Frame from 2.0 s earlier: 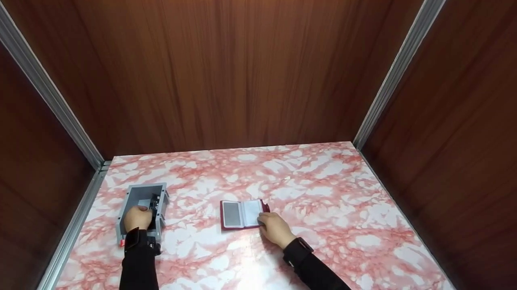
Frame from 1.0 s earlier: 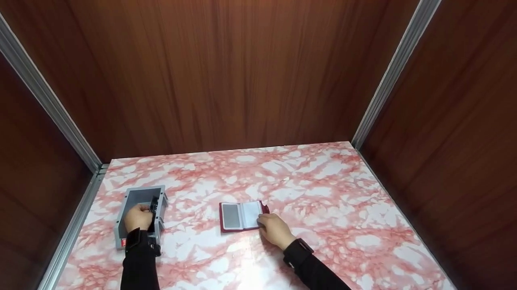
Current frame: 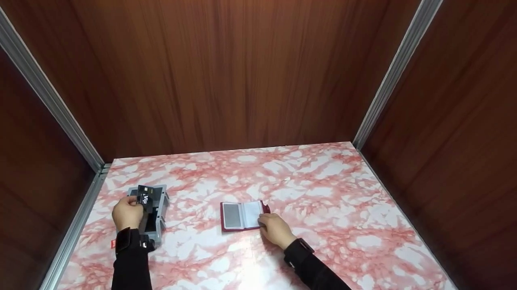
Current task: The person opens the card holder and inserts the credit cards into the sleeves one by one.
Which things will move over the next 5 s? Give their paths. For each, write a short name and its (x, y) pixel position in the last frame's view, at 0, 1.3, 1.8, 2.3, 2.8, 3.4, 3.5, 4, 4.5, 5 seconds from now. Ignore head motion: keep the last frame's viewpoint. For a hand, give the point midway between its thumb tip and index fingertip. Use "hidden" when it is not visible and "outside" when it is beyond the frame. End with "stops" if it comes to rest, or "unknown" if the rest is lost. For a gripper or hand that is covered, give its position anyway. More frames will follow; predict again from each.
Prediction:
black VIP card: (145, 198) (176, 187) (191, 189) (205, 191) (220, 195) (235, 198) (238, 198) (249, 200) (254, 202) (254, 201)
left hand: (140, 200) (172, 190) (187, 191) (202, 194) (217, 199) (233, 201) (236, 202) (246, 203) (250, 204) (251, 204)
right hand: (265, 222) (265, 222) (265, 222) (265, 222) (264, 222) (264, 205) (264, 202) (264, 195) stops

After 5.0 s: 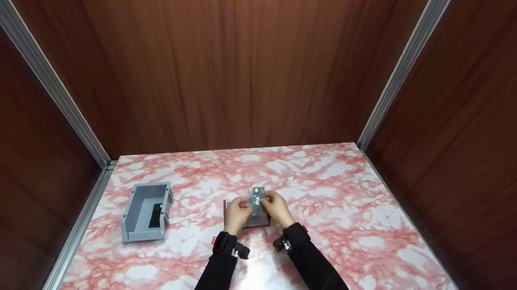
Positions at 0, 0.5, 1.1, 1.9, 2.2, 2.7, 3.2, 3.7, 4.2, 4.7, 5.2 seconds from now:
black VIP card: (257, 200) (257, 201) (255, 205) (251, 209) (251, 210) (250, 210) (250, 213) (248, 213) (247, 213) (241, 213) (236, 213)
left hand: (254, 202) (247, 200) (231, 202) (230, 208) stops
right hand: (265, 195) (266, 197) (264, 200) (259, 203) (259, 203) (259, 205) (259, 206) (258, 205) (256, 206) (252, 209) (249, 210)

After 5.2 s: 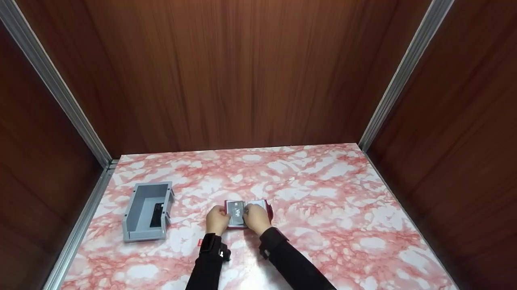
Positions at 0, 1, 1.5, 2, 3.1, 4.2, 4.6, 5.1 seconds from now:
right hand: (250, 210) (252, 206) (258, 202) (261, 203) (263, 204) (260, 206) (256, 206) (253, 207)

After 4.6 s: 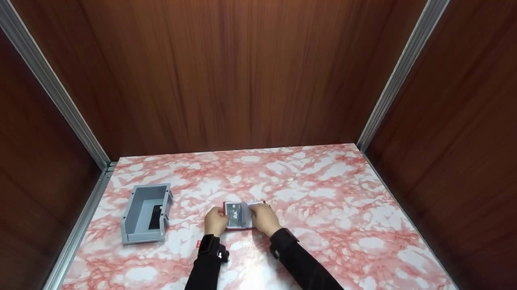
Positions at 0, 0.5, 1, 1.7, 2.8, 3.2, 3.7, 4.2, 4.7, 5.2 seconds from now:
right hand: (255, 207) (251, 208) (248, 209) (246, 210) (244, 211) (245, 211) (249, 206) (258, 209) (262, 213) (263, 215)

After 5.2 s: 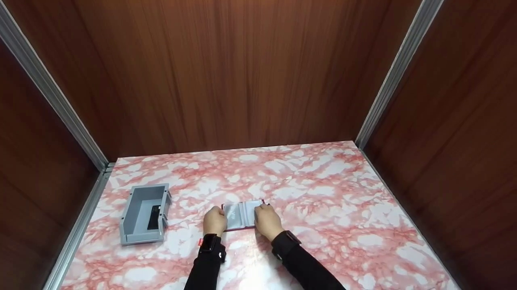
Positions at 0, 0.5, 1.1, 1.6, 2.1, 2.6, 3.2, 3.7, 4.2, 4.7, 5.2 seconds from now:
left hand: (227, 212) (226, 213) (222, 207) (202, 198) (180, 191) (160, 198) (155, 206) (156, 212) stops

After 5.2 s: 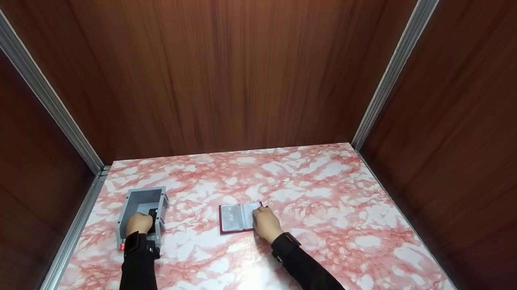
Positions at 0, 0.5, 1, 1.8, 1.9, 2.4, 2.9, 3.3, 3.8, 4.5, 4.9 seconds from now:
plain black chip card: (153, 219) (153, 219) (154, 216) (155, 214) (154, 214) (152, 211) (150, 206) (145, 200) (146, 197) (168, 197) (185, 200)
left hand: (151, 217) (151, 217) (153, 214) (154, 214) (152, 214) (148, 213) (145, 209) (139, 204) (141, 199) (163, 197) (182, 201)

